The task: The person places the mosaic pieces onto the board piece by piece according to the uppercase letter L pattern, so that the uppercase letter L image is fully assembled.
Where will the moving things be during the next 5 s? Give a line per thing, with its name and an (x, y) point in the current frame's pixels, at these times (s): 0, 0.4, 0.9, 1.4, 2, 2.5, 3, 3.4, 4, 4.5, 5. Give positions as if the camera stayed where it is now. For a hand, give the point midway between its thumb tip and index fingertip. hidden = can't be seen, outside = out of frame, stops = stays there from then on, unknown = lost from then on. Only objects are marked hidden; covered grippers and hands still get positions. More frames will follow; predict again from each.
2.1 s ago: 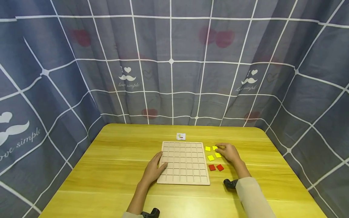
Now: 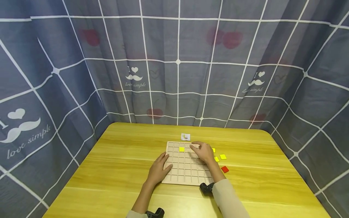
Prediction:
yellow square tile: (213, 150) (213, 150) (213, 149) (194, 144) (182, 152) stops
yellow square tile: (223, 157) (223, 157) (223, 157) (223, 157) (223, 157) (223, 157) (223, 157) (223, 157) (223, 156) (220, 153) (195, 151)
right hand: (190, 145) (210, 146) (213, 150) (194, 145) (181, 154) (182, 155) (189, 153) (215, 152) (224, 157) (220, 154) (195, 152)

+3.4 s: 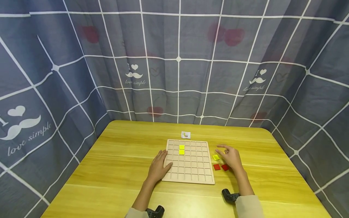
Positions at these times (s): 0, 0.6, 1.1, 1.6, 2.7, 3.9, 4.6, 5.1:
yellow square tile: (223, 155) (223, 155) (220, 151) (195, 149) (182, 157) stops
yellow square tile: (216, 157) (216, 157) (216, 157) (216, 157) (216, 157) (216, 157) (203, 153) (183, 159)
right hand: (216, 150) (224, 155) (220, 152) (195, 150) (183, 157) (216, 158) (202, 155) (183, 162)

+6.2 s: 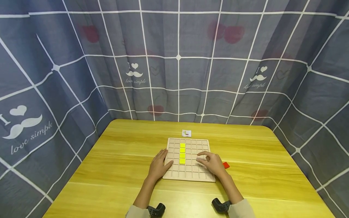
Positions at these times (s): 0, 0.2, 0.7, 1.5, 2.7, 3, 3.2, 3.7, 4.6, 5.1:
red square tile: (226, 165) (226, 165) (225, 165) (225, 164) (190, 161) stops
right hand: (196, 159) (210, 158) (227, 164) (226, 166) (189, 163) (187, 163) (187, 163) (196, 161) (218, 165) (218, 165)

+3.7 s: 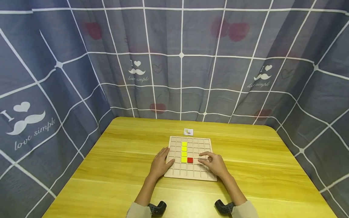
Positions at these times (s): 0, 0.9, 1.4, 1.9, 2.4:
red square tile: (219, 164) (219, 164) (220, 163) (211, 157) (197, 159)
right hand: (198, 160) (220, 164) (220, 165) (211, 159) (198, 161)

